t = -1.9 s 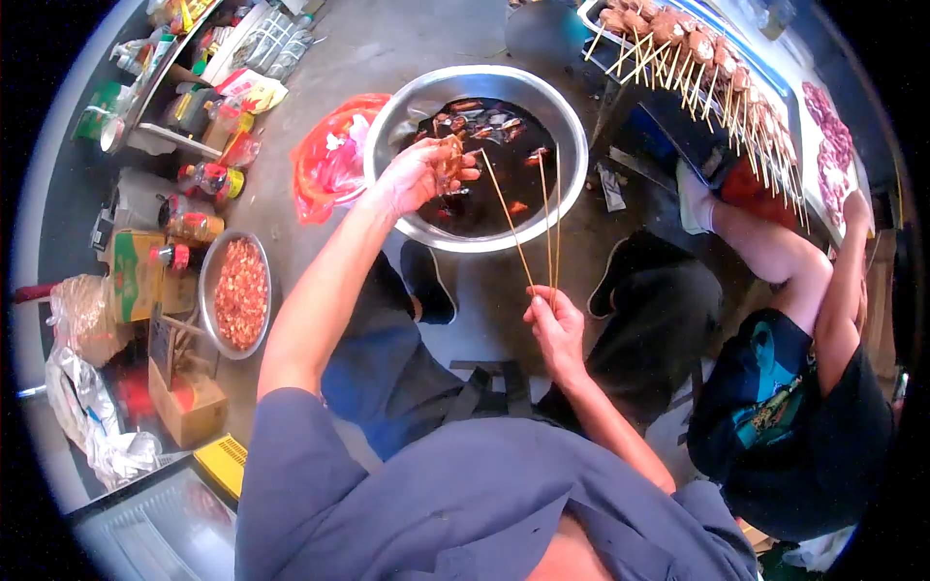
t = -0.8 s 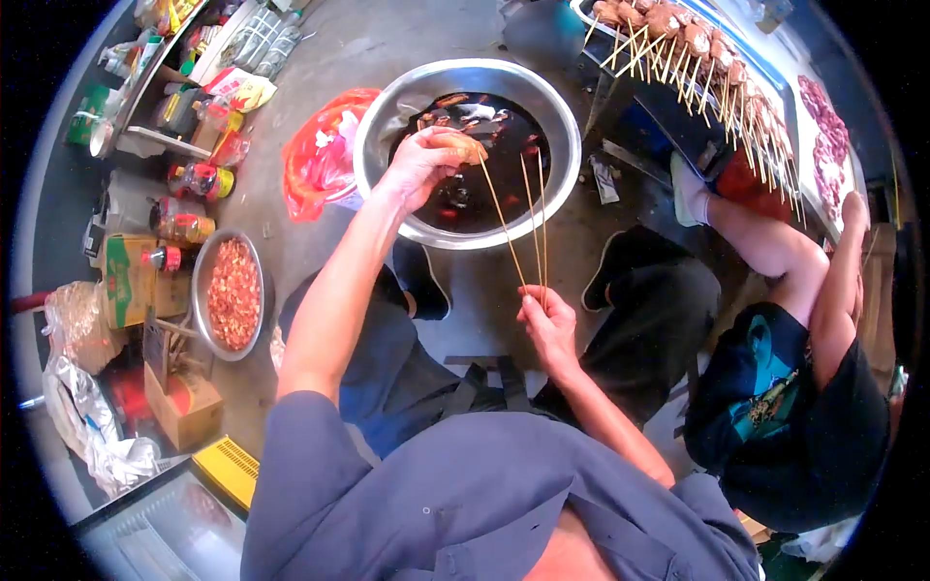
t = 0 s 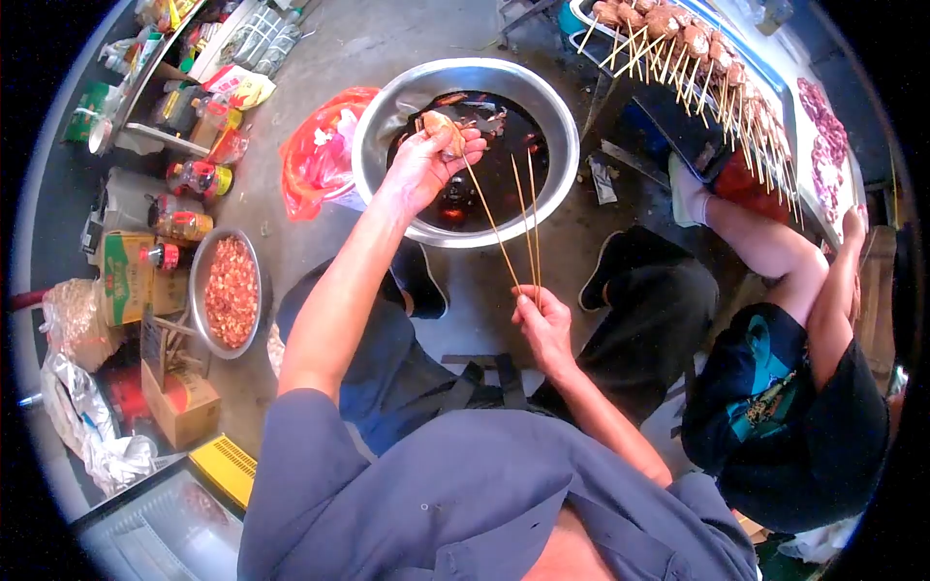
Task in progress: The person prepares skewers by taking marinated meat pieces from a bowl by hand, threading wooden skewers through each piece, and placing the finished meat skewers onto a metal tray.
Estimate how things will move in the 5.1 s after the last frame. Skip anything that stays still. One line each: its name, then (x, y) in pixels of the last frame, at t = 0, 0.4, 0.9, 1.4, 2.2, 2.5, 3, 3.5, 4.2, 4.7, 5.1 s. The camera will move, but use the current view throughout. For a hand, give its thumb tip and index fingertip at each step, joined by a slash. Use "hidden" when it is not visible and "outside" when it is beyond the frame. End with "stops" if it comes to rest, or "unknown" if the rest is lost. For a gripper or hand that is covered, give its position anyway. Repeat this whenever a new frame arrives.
wooden skewer: (491, 221) (493, 221) (499, 232) (497, 233) (489, 219) (486, 223) (486, 221) (498, 217) (495, 224) (514, 221) (519, 160)
wooden skewer: (525, 221) (522, 222) (530, 229) (531, 230) (524, 212) (520, 218) (518, 214) (528, 212) (531, 222) (550, 214) (560, 166)
wooden skewer: (535, 218) (532, 219) (539, 227) (547, 230) (535, 207) (527, 214) (522, 211) (532, 209) (535, 219) (568, 212) (585, 162)
marinated meat piece: (443, 134) (453, 135) (473, 152) (477, 154) (466, 160) (462, 147) (452, 150) (460, 146) (466, 162) (501, 196) (516, 185)
left hand: (447, 125)/(461, 127) (463, 134)/(471, 135) (480, 153)/(488, 162) (486, 158)/(494, 167) (455, 141)/(477, 157) (454, 135)/(473, 134) (454, 129)/(475, 125) (459, 126)/(477, 130) (471, 145)/(479, 153) (508, 184)/(515, 189) (499, 158)/(504, 161)
right hand: (520, 300)/(515, 293) (521, 300)/(515, 293) (516, 307)/(509, 301) (510, 306)/(503, 299) (514, 290)/(507, 284) (517, 296)/(510, 290) (518, 294)/(514, 286) (525, 291)/(520, 283) (520, 299)/(514, 292) (521, 283)/(513, 279) (530, 236)/(523, 232)

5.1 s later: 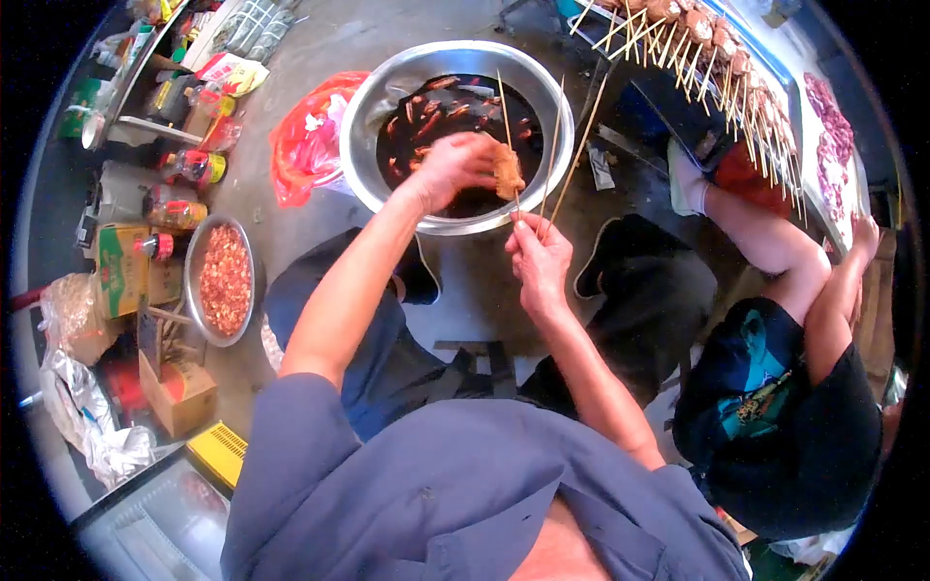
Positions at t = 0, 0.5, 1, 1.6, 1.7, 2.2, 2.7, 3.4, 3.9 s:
wooden skewer: (509, 145) (498, 172) (495, 174) (485, 179) (485, 180) (493, 179) (501, 177) (482, 184) (487, 182)
wooden skewer: (552, 153) (538, 177) (535, 179) (520, 182) (521, 181) (529, 182) (537, 183) (517, 185) (523, 186)
wooden skewer: (578, 148) (554, 181) (550, 181) (534, 176) (534, 176) (540, 177) (547, 178) (526, 178) (531, 179)
marinated meat piece: (506, 171) (501, 200) (497, 206) (485, 209) (485, 209) (491, 208) (498, 206) (483, 212) (488, 211)
marinated meat piece: hidden hidden (450, 120) (464, 130) (464, 132) hidden hidden hidden hidden
marinated meat piece: hidden hidden hidden hidden hidden hidden (466, 180) (457, 132) hidden
left hand: (489, 144)/(494, 146) (440, 164)/(435, 157) (445, 133)/(454, 119) (451, 126)/(460, 116) (454, 130)/(459, 117) (460, 167)/(446, 160) (466, 183)/(464, 174) (443, 120)/(462, 118) (442, 174)/(437, 161)
right hand: (520, 224)/(512, 219) (515, 251)/(508, 245) (512, 254)/(505, 250) (504, 256)/(496, 252) (504, 256)/(497, 252) unknown

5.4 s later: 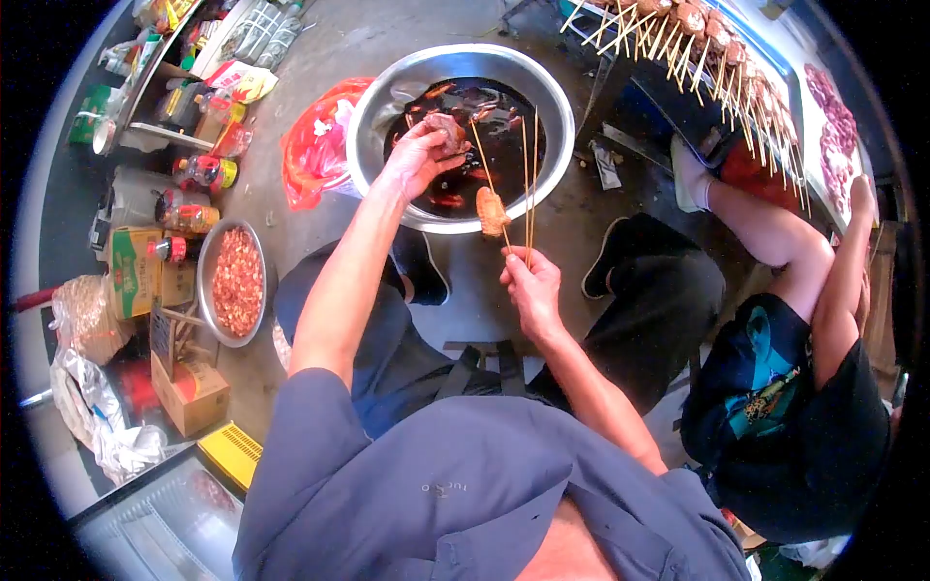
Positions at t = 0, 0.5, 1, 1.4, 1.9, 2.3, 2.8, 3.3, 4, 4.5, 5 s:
wooden skewer: (490, 182) (478, 186) (480, 186) (485, 186) (500, 183) (485, 184) (482, 186) (475, 188) (471, 191) (477, 192) (491, 182)
wooden skewer: (526, 184) (513, 185) (515, 185) (521, 184) (535, 184) (519, 184) (516, 186) (510, 189) (504, 189) (513, 189) (529, 175)
wooden skewer: (535, 179) (522, 180) (523, 181) (528, 179) (545, 178) (527, 180) (525, 181) (518, 182) (512, 183) (518, 185) (536, 169)
marinated meat piece: (491, 212) (482, 217) (483, 215) (486, 214) (497, 209) (486, 214) (483, 215) (478, 218) (474, 220) (479, 221) (492, 204)
marinated meat piece: hidden hidden hidden hidden (467, 154) (454, 140) (448, 132) (437, 124) (433, 118) (451, 135) (481, 161)
left hand: (446, 135)/(451, 122) (434, 127)/(445, 123) (438, 140)/(431, 135) (478, 202)/(470, 192) (465, 162)/(471, 149) (454, 147)/(456, 127) (444, 132)/(449, 116) (437, 120)/(441, 108) (429, 111)/(436, 103) (451, 130)/(456, 121) (482, 154)/(489, 147)

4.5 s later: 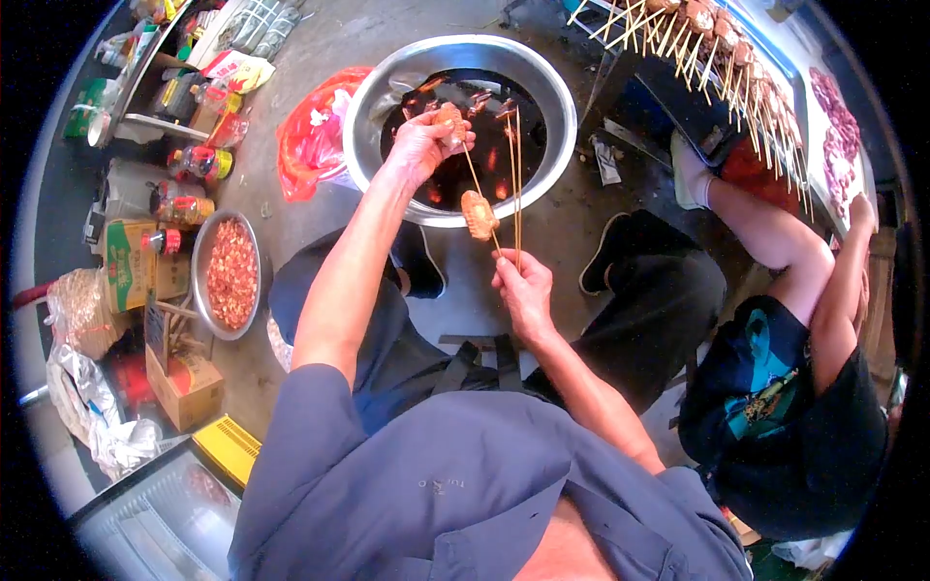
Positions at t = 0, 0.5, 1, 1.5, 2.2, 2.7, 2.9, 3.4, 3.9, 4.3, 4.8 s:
wooden skewer: (477, 186) (491, 176) (480, 162) (430, 170) (432, 161) (429, 148) (435, 152) (436, 156) (462, 172) (479, 181) (460, 186)
wooden skewer: (513, 183) (529, 169) (499, 151) (487, 188) (476, 207) (478, 207) (480, 209) (478, 200) (488, 201) (500, 196) (475, 186)
wooden skewer: (519, 179) (537, 163) (500, 145) (500, 182) (485, 200) (485, 201) (486, 202) (498, 189) (510, 189) (518, 180) (499, 183)
marinated meat piece: (478, 215) (491, 198) (492, 182) (434, 152) (433, 142) (433, 136) (438, 138) (440, 141) (466, 164) (486, 177) (465, 179)
marinated meat piece: (450, 126) (481, 153) (474, 136) (409, 107) (400, 106) (399, 96) (409, 96) (406, 101) (443, 123) (469, 127) (445, 133)
left hand: (450, 122)/(456, 112) (482, 147)/(489, 140) (487, 155)/(491, 152) (426, 124)/(429, 119) (425, 122)/(430, 118) (426, 117)/(425, 106) (434, 119)/(432, 109) (438, 123)/(439, 118) (472, 150)/(468, 149) (480, 149)/(483, 141) (450, 120)/(458, 121)
right hand: (501, 261)/(493, 258) (505, 240)/(499, 235) (501, 232)/(493, 230) (510, 259)/(503, 255) (503, 273)/(499, 270) (504, 275)/(498, 271) (504, 275)/(497, 271) (504, 273)/(499, 270) (508, 272)/(503, 269) (516, 259)/(510, 258) (508, 264)/(503, 263)

